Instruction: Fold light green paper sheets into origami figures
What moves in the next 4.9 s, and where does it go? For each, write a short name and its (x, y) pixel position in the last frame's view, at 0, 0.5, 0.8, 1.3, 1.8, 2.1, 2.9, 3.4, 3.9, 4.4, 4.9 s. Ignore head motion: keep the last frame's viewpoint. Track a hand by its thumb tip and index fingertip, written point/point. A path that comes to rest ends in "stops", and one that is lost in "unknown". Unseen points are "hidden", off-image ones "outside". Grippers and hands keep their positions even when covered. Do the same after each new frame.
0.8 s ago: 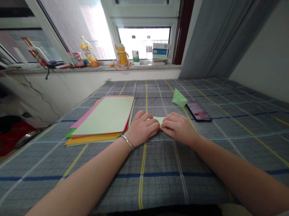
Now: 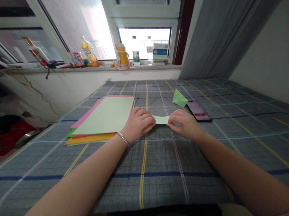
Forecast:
light green folded paper sheet: (161, 120) (161, 117) (161, 118) (161, 118) (161, 119) (160, 120) (166, 118) (165, 128) (166, 127) (165, 126) (160, 121)
left hand: (155, 124)/(154, 123) (147, 119)/(146, 120) (145, 120)/(145, 120) (145, 120)/(144, 121) (147, 123)/(149, 115) (143, 121)/(152, 118) (155, 128)/(159, 127) (156, 139)/(158, 135) (155, 132)/(157, 129) (153, 126)/(149, 128) (152, 126)/(152, 125)
right hand: (169, 123)/(170, 126) (176, 120)/(177, 122) (176, 120)/(177, 122) (177, 121)/(177, 123) (177, 121)/(178, 123) (176, 124)/(175, 125) (180, 113)/(176, 112) (179, 125)/(173, 125) (179, 126)/(172, 109) (177, 125)/(176, 110) (176, 134)/(163, 126)

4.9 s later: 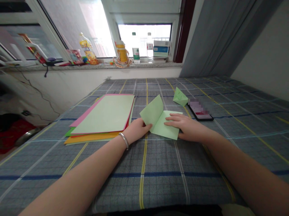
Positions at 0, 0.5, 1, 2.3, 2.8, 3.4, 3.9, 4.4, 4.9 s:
left hand: (152, 125)/(153, 124) (153, 128)/(154, 128) (152, 132)/(151, 131) (155, 130)/(155, 127) (154, 131)/(153, 128) (150, 122)/(143, 105) (158, 133)/(164, 127) (161, 139)/(166, 126) (159, 139)/(164, 127)
right hand: (176, 133)/(164, 125) (172, 143)/(159, 135) (165, 131)/(170, 135) (167, 124)/(172, 126) (168, 123)/(172, 126) (167, 123)/(172, 126) (167, 123)/(172, 126) (168, 124)/(169, 120) (164, 126)/(163, 124)

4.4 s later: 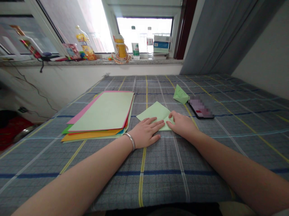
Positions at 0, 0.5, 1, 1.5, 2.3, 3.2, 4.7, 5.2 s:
left hand: (161, 137)/(166, 124) (159, 137)/(164, 125) (149, 135)/(153, 135) (159, 132)/(164, 125) (164, 128)/(164, 124) (158, 132)/(163, 123) (154, 133)/(156, 119) (158, 129)/(161, 120)
right hand: (168, 122)/(169, 118) (165, 124)/(163, 122) (165, 125)/(163, 121) (165, 125)/(163, 122) (166, 129)/(165, 121) (173, 132)/(167, 119) (182, 133)/(174, 109) (169, 132)/(162, 127)

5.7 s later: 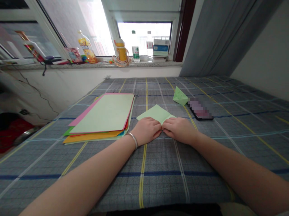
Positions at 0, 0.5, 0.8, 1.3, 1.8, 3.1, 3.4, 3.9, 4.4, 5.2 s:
left hand: (162, 131)/(159, 131) (162, 127)/(159, 127) (161, 126)/(158, 127) (157, 123)/(156, 124) (156, 122)/(156, 123) (160, 124)/(157, 125) (157, 122)/(155, 123) (154, 122)/(153, 122) (158, 123)/(159, 120) (153, 118)/(153, 119)
right hand: (164, 130)/(166, 131) (166, 125)/(166, 127) (169, 125)/(169, 126) (177, 121)/(176, 122) (184, 118)/(182, 119) (168, 123)/(168, 125) (176, 119)/(176, 121) (180, 119)/(179, 120) (178, 121)/(177, 122) (181, 114)/(180, 108)

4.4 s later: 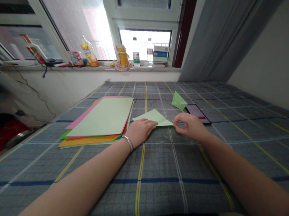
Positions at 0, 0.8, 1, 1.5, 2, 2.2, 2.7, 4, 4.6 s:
light green folded paper sheet: (158, 119) (157, 118) (159, 109) (161, 115) (164, 129) (164, 130) (165, 131) (164, 129) (163, 129)
left hand: (156, 128)/(158, 124) (152, 122)/(152, 123) (151, 117)/(154, 120) (153, 118)/(155, 116) (148, 124)/(139, 107) (150, 129)/(150, 117) (159, 138)/(160, 124) (160, 146)/(163, 127) (162, 141)/(160, 125)
right hand: (177, 126)/(176, 127) (180, 119)/(178, 113) (173, 122)/(175, 108) (170, 120)/(168, 118) (174, 130)/(173, 124) (173, 130)/(173, 114) (186, 133)/(174, 124) (172, 130)/(174, 133) (168, 129)/(169, 128)

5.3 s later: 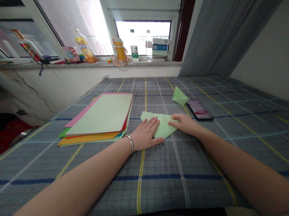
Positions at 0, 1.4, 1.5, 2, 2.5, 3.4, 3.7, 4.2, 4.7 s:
left hand: (164, 140)/(159, 121) (163, 136)/(161, 121) (163, 137)/(160, 121) (165, 140)/(160, 122) (163, 139)/(164, 124) (164, 141)/(165, 124) (159, 142)/(163, 124) (163, 136)/(161, 121) (163, 136)/(166, 124)

